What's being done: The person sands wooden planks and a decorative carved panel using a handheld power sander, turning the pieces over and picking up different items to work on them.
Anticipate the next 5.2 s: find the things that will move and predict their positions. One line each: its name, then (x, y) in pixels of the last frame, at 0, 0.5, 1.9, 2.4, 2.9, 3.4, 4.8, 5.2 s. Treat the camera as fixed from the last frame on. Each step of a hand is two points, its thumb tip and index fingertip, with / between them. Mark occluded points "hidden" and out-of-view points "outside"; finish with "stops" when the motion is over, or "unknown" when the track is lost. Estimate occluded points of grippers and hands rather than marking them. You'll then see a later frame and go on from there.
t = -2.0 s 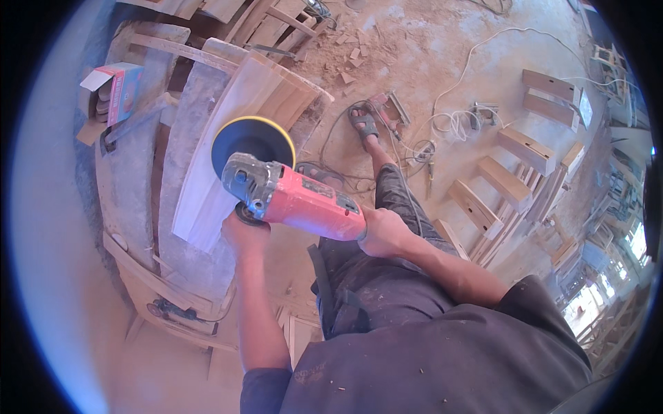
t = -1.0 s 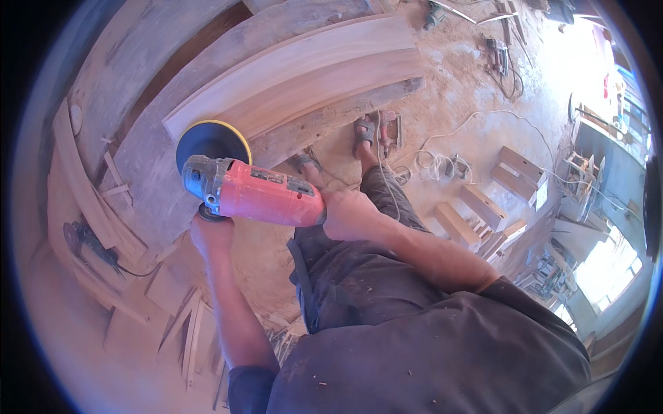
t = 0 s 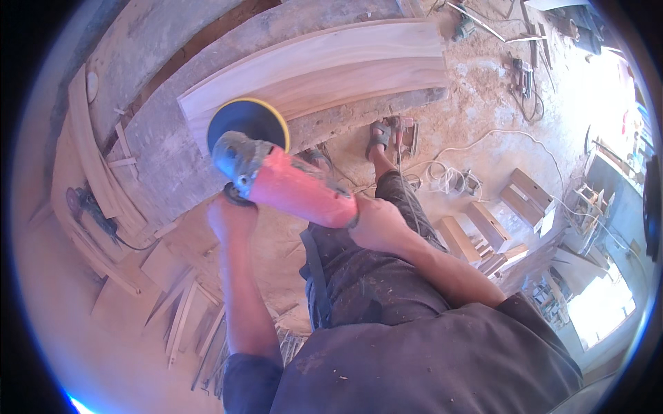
red handheld power sander: (275, 178) (388, 132) (343, 104) (396, 99) (386, 80) (392, 86) (378, 106) (381, 118)
left hand: (253, 192)/(243, 188) (328, 144)/(328, 145) (298, 111)/(290, 103) (357, 100)/(349, 91) (351, 80)/(341, 75) (353, 82)/(344, 79) (342, 111)/(333, 109) (348, 123)/(341, 119)
right hand: (361, 222)/(359, 206) (413, 221)/(417, 212) (379, 197)/(377, 182) (429, 193)/(421, 179) (434, 177)/(422, 163) (436, 181)/(426, 167) (435, 197)/(424, 180) (429, 207)/(419, 187)

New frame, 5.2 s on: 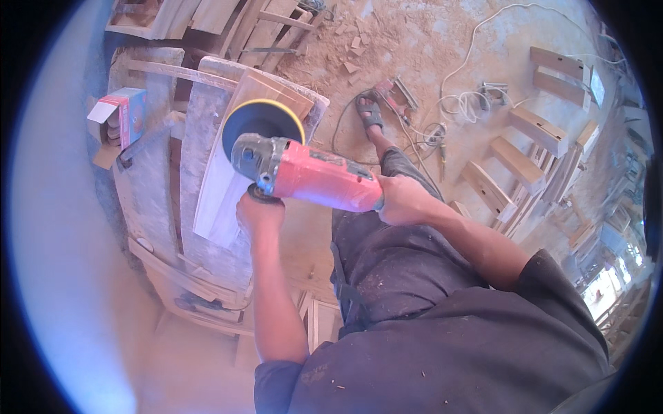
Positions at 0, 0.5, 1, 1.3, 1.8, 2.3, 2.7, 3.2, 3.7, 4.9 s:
red handheld power sander: (293, 170) (297, 173) (305, 179) (334, 165) (326, 150) (307, 181) (313, 105) (236, 169) (220, 230) (272, 171)
left hand: (274, 194)/(269, 194) (279, 198)/(273, 197) (286, 200)/(280, 200) (304, 193)/(298, 190) (297, 178)/(289, 176) (287, 201)/(281, 197) (277, 142)/(272, 141) (230, 196)/(226, 195) (227, 242)/(226, 240) (261, 200)/(255, 198)
right hand: (389, 207)/(374, 190) (394, 209)/(378, 192) (397, 211)/(383, 195) (412, 210)/(398, 192) (407, 205)/(397, 189) (394, 209)/(388, 192) (393, 179)/(394, 167) (320, 210)/(326, 200) (276, 247)/(281, 236) (355, 206)/(358, 193)

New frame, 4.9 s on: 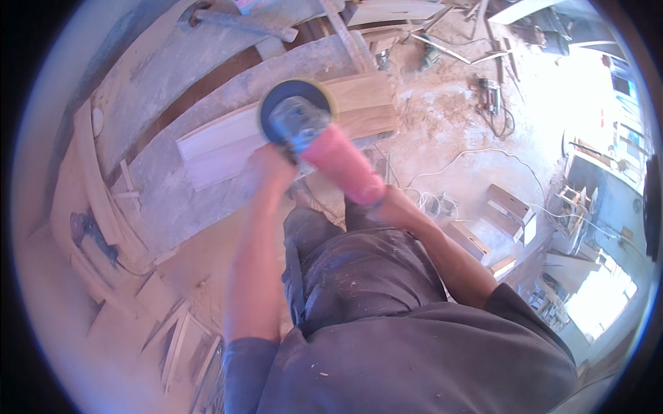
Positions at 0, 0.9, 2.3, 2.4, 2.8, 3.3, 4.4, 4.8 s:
red handheld power sander: (321, 145) (282, 295) (287, 286) (282, 285) (262, 282) (281, 290) (255, 292) (244, 297)
carved wooden panel: (285, 124) (284, 117) (282, 112) (286, 113) (286, 113) (274, 107) (146, 126) (146, 126)
left hand: (287, 161)/(277, 157) (297, 330)/(295, 329) (295, 319)/(296, 321) (290, 318)/(291, 321) (268, 317)/(267, 320) (295, 324)/(296, 326) (267, 321)/(270, 321) (259, 324)/(263, 324)
right hand: (373, 213)/(373, 206) (325, 130)/(292, 108) (323, 128)/(273, 107) (320, 127)/(269, 109) (316, 207)/(293, 187) (334, 108)/(303, 93) (123, 152)/(127, 146) (122, 145)/(123, 145)

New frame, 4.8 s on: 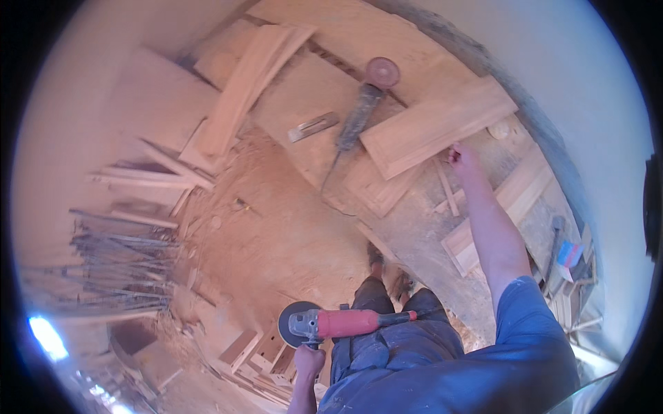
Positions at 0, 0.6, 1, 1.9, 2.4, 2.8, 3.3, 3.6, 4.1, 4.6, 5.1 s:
red handheld power sander: (334, 324) (324, 300) (305, 295) (300, 295) (314, 297) (357, 326) (338, 332) (343, 335) (405, 367) (464, 339) (468, 318)
long wooden plank: (240, 91) (240, 91) (229, 97) (274, 126) (459, 320) (487, 336) (484, 306) (489, 316) (495, 318) stops
left hand: (319, 352)/(315, 353) (308, 325)/(304, 326) (294, 323)/(293, 324) (287, 320)/(287, 319) (290, 317)/(289, 313) (334, 343)/(333, 336) (321, 353)/(312, 349) (325, 356)/(315, 357) (384, 392)/(379, 392) (453, 345)/(449, 337) (458, 313)/(450, 305)
right hand: (454, 141)/(454, 142) (287, 175)/(283, 174) (230, 150)/(231, 153) (299, 171)/(304, 171) (472, 351)/(474, 352) (509, 360)/(510, 362) (497, 319)/(517, 306) (473, 322)/(500, 296) (436, 359)/(443, 337) (441, 376)/(446, 364) (451, 363)/(452, 358)

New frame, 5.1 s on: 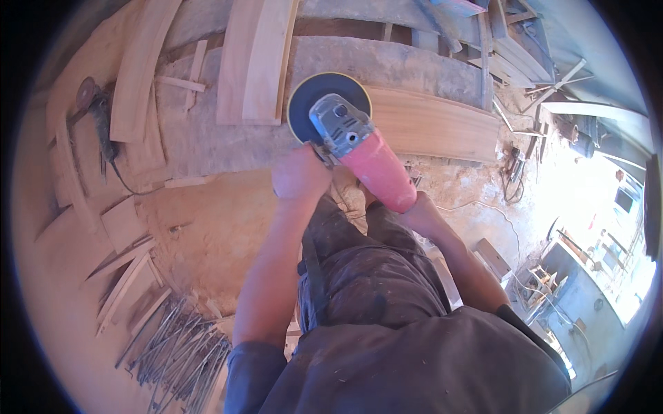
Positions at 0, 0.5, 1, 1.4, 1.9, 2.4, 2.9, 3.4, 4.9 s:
red handheld power sander: (360, 150) (395, 146) (475, 156) (412, 121) (382, 125) (388, 122) (361, 126) (469, 152) (384, 170)
left hand: (327, 159)/(311, 158) (361, 146)/(350, 143) (453, 146)/(444, 139) (373, 121)/(364, 115) (337, 130)/(329, 123) (343, 124)/(333, 117) (323, 128)/(312, 123) (445, 135)/(437, 129) (334, 174)/(334, 172)
right hand: (398, 215)/(399, 206) (417, 219)/(415, 212) (463, 223)/(464, 223) (426, 206)/(425, 202) (403, 211)/(405, 209) (404, 210)/(407, 211) (393, 205)/(392, 198) (456, 221)/(454, 221) (404, 233)/(407, 228)

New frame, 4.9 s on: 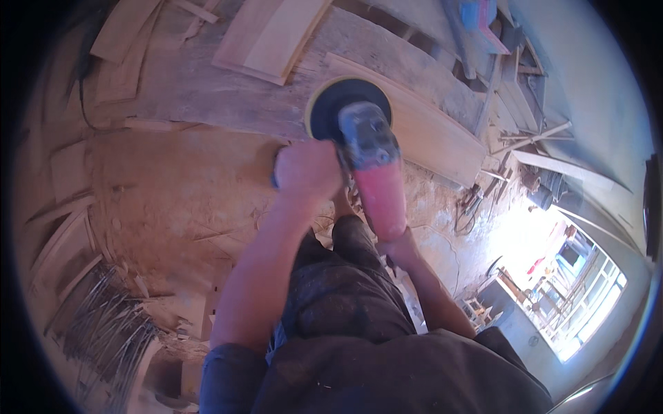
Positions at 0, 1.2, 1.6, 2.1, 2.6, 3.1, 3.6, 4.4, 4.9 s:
red handheld power sander: (375, 168) (381, 180) (375, 183) (447, 219) (408, 193) (343, 177) (340, 174) (431, 206) (425, 189)
left hand: (326, 156)/(324, 156) (337, 166)/(332, 164) (351, 167)/(340, 162) (443, 197)/(436, 196) (383, 177)/(377, 171) (299, 170)/(292, 164) (310, 166)/(300, 160) (427, 187)/(422, 180) (420, 178)/(419, 171)
right hand: (377, 238)/(379, 235) (368, 253)/(370, 248) (371, 253)/(368, 242) (407, 267)/(407, 269) (381, 258)/(382, 255) (347, 248)/(352, 243) (347, 248)/(348, 240) (405, 262)/(400, 257) (408, 254)/(407, 240)

